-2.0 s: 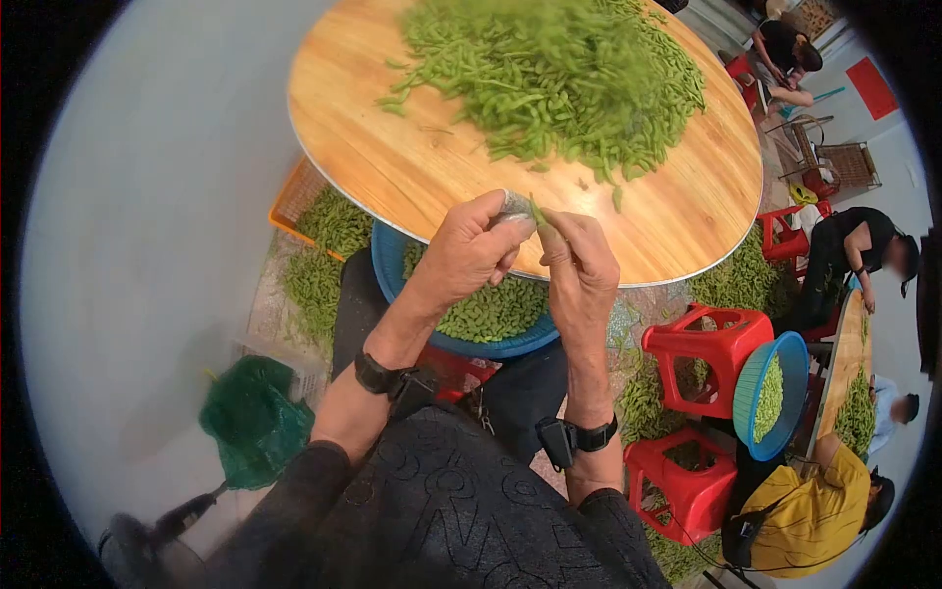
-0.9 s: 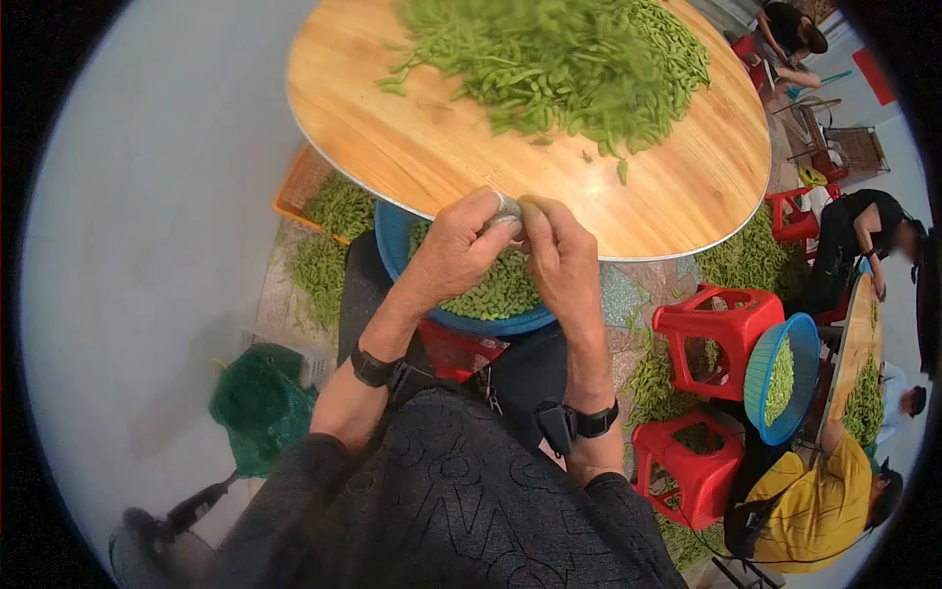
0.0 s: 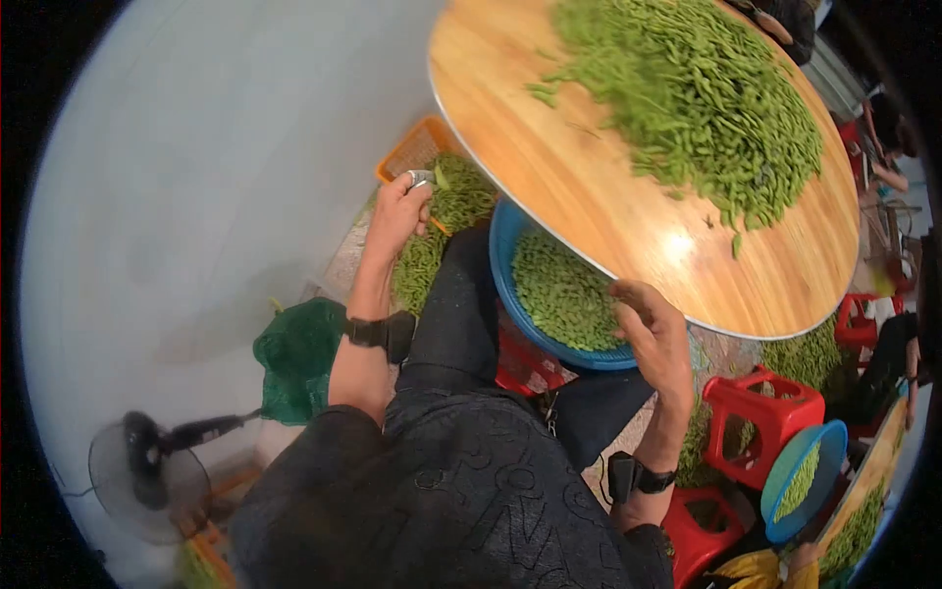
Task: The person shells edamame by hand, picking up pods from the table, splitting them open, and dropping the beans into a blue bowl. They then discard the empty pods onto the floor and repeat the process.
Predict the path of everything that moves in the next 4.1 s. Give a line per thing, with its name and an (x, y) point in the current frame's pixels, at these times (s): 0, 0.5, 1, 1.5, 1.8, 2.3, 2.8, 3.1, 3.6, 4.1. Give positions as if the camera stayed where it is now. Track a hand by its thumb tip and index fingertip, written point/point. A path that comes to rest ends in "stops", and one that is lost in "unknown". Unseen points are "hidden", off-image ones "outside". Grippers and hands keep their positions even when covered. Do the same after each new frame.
green edamame pod: hidden hidden hidden (674, 228) (671, 233) (672, 241) (668, 246) (662, 253) (652, 247) (645, 248)
left hand: (431, 187)/(434, 193) (439, 183)/(443, 184) (522, 203)/(527, 203) (658, 235)/(656, 245) (662, 242)/(658, 253) (663, 246)/(658, 255) (660, 252)/(655, 259) (654, 253)/(652, 261) (645, 251)/(643, 257) (633, 250)/(632, 260)
right hand: (622, 308)/(617, 290) (714, 246)/(712, 242) (710, 206)/(716, 209) (670, 248)/(680, 236) (669, 257)/(680, 237) (669, 265)/(682, 242) (666, 264)/(664, 244) (671, 262)/(659, 245) (668, 250)/(646, 238) (659, 245)/(639, 241)

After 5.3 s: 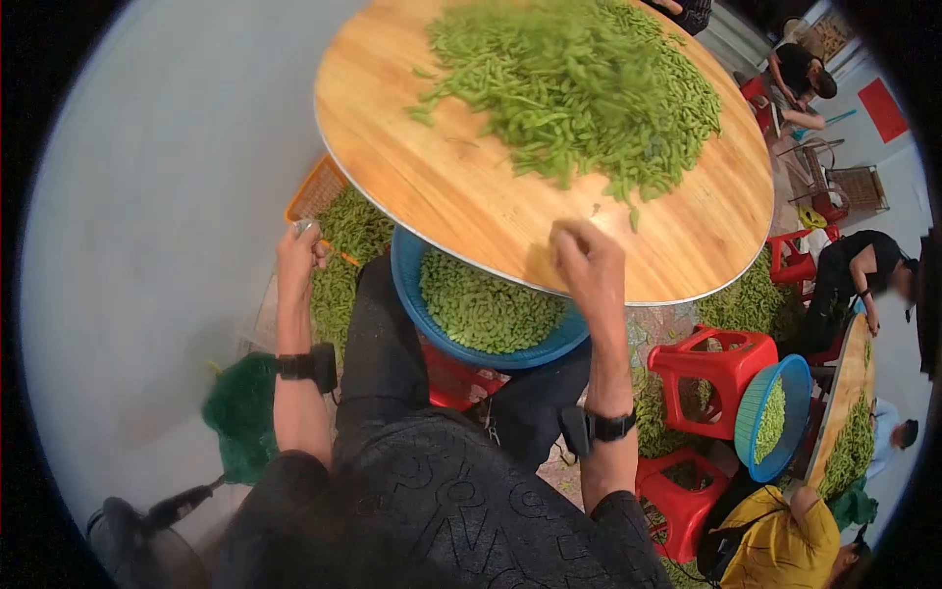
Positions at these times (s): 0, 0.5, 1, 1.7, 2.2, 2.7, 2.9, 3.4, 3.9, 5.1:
green edamame pod: hidden hidden (566, 186) (545, 239) (547, 240) (548, 248) (551, 251) (534, 263) (510, 263) (338, 223)
left hand: (314, 226)/(317, 228) (342, 221)/(347, 222) (460, 223)/(471, 222) (529, 243)/(531, 252) (534, 244)/(538, 254) (538, 252)/(535, 267) (539, 258)/(539, 270) (519, 263)/(519, 272) (502, 273)/(493, 284) (330, 225)/(338, 226)
right hand: (561, 234)/(558, 228) (582, 170)/(583, 168) (573, 197)/(571, 191) (555, 257)/(552, 236) (552, 261)/(550, 234) (544, 270)/(551, 238) (550, 271)/(547, 244) (550, 265)/(528, 256) (521, 261)/(510, 260) (519, 292)/(494, 278)

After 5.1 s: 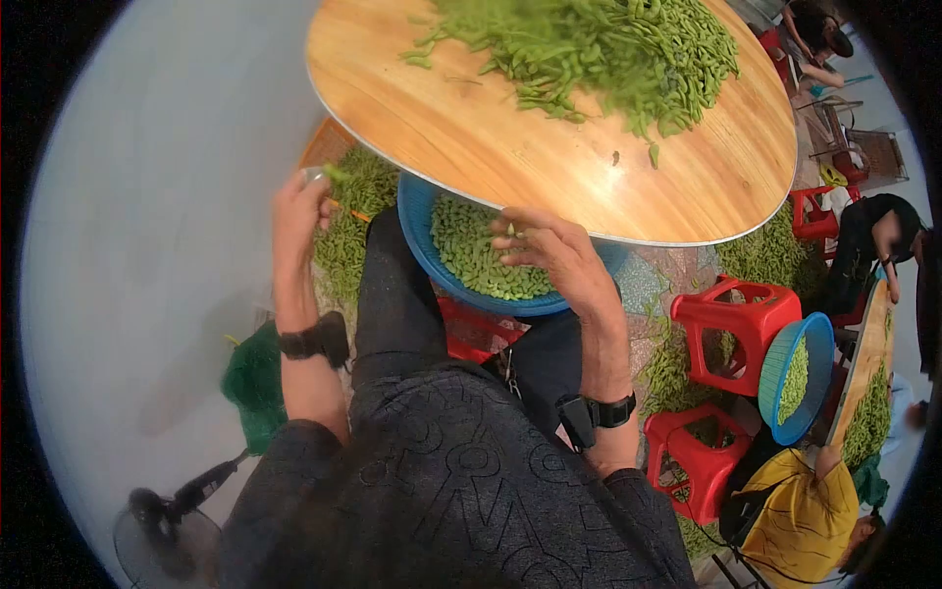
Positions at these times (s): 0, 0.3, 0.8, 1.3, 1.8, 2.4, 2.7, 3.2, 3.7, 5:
green edamame pod: (653, 155) (653, 155) (665, 151) (614, 165) (581, 187) (587, 190) (590, 188) (591, 191) (590, 196) (520, 250)
left hand: (327, 177)/(336, 177) (307, 190)/(309, 196) (337, 169)/(344, 165) (543, 174)/(550, 172) (566, 182)/(573, 189) (570, 193)/(571, 205) (571, 190)/(571, 204) (575, 190)/(575, 203) (573, 196)/(573, 206) (513, 253)/(508, 263)
right hand: (532, 229)/(504, 216) (535, 235)/(513, 213) (661, 154)/(666, 154) (623, 171)/(610, 166) (586, 204)/(589, 189) (586, 214)/(600, 203) (590, 211)/(605, 202) (591, 214)/(605, 205) (591, 212)/(592, 207) (530, 252)/(516, 247)

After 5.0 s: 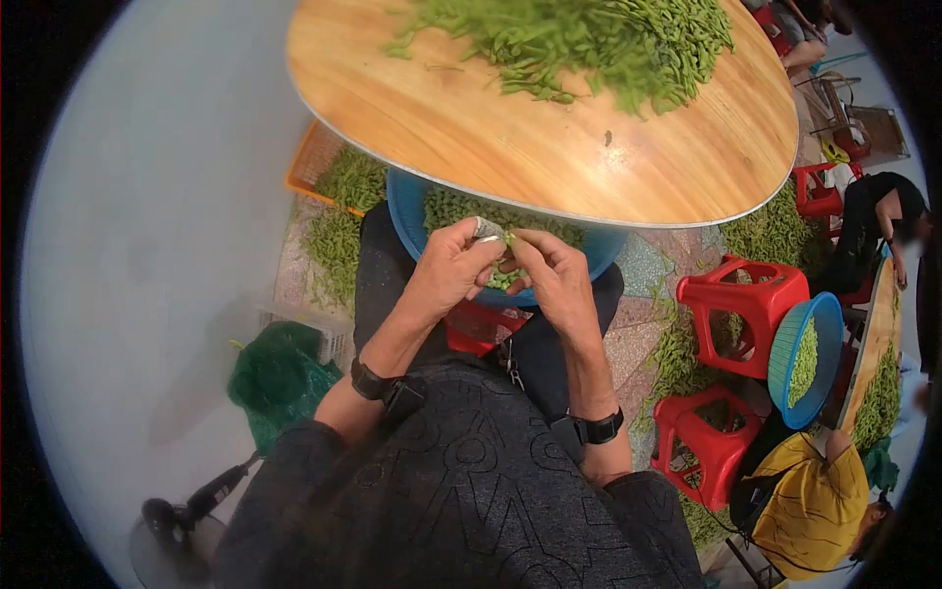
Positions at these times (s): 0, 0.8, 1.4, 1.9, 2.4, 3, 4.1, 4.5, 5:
green edamame pod: hidden hidden hidden (616, 115) (558, 161) (564, 168) (550, 201) (517, 237) (496, 246)
left hand: (502, 243)/(498, 254) (303, 199)/(302, 204) (315, 195)/(320, 194) (455, 172)/(468, 166) (543, 172)/(548, 185) (547, 175)/(555, 185) (536, 209)/(535, 217) (497, 240)/(501, 247) (484, 247)/(475, 250)
right hand: (521, 241)/(507, 237) (538, 250)/(540, 246) (643, 104)/(648, 102) (626, 129)/(617, 126) (569, 188)/(575, 163) (574, 198)/(582, 172) (573, 204)/(544, 209) (542, 233)/(514, 251) (508, 244)/(495, 257)

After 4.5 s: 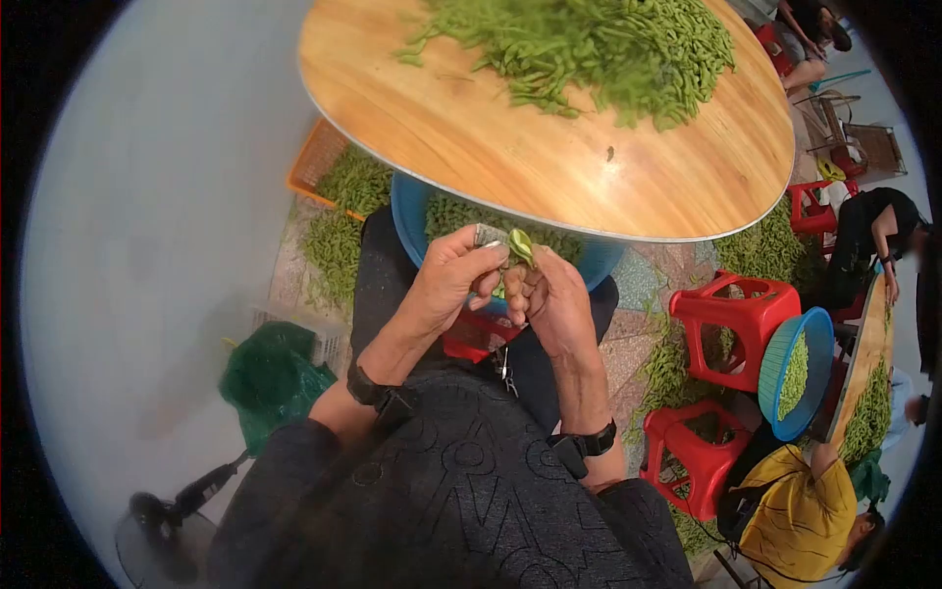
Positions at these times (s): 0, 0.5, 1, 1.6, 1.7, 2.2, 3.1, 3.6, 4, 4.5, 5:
green edamame pod: (521, 246) (498, 254) (492, 262) (491, 258) (492, 259) (499, 259) (377, 201) hidden hidden hidden hidden
green edamame pod: hidden hidden hidden hidden hidden hidden hidden hidden hidden (586, 92) (589, 155)
left hand: (501, 248)/(505, 255) (486, 255)/(477, 257) (484, 256)/(483, 262) (481, 256)/(480, 259) (483, 255)/(481, 258) (488, 249)/(483, 254) (449, 253)/(452, 252) (452, 261)/(452, 262) (446, 246)/(446, 249) (469, 177)/(477, 179) (571, 153)/(574, 159)
right hand: (545, 243)/(517, 259) (510, 253)/(497, 265) (498, 262)/(489, 266) (501, 254)/(494, 260) (501, 254)/(493, 259) (503, 256)/(493, 263) (385, 229)/(399, 182) (581, 86)/(578, 94) (564, 84)/(569, 87) (592, 101)/(590, 92) (602, 168)/(595, 150)

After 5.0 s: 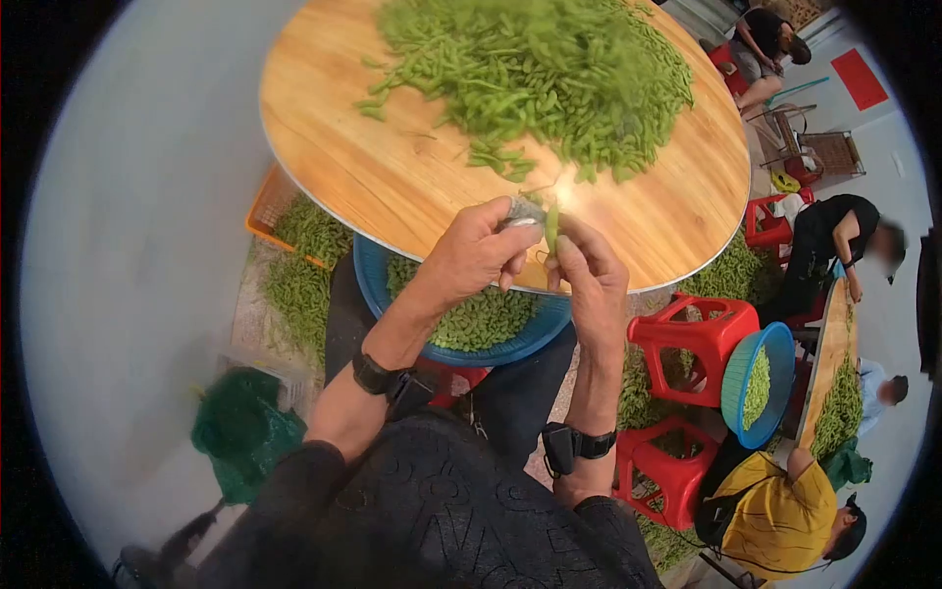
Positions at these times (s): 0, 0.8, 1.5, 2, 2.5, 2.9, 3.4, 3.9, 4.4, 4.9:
green edamame pod: (552, 225) (548, 240) (555, 238) (550, 246) (541, 238) (522, 212) (497, 213) (483, 210) (421, 198) (369, 213)
left hand: (536, 230)/(538, 233) (536, 248)/(536, 255) (543, 240)/(546, 248) (542, 242)/(540, 249) (528, 232)/(527, 237) (512, 212)/(510, 220) (485, 213)/(485, 220) (469, 208)/(469, 218) (409, 201)/(409, 206) (356, 215)/(361, 219)
right hand: (565, 240)/(557, 219) (547, 266)/(559, 231) (550, 260)/(555, 232) (565, 250)/(542, 233) (548, 237)/(525, 223) (535, 211)/(516, 204) (504, 207)/(493, 218) (491, 217)/(480, 219) (481, 263)/(452, 253) (550, 239)/(529, 226)

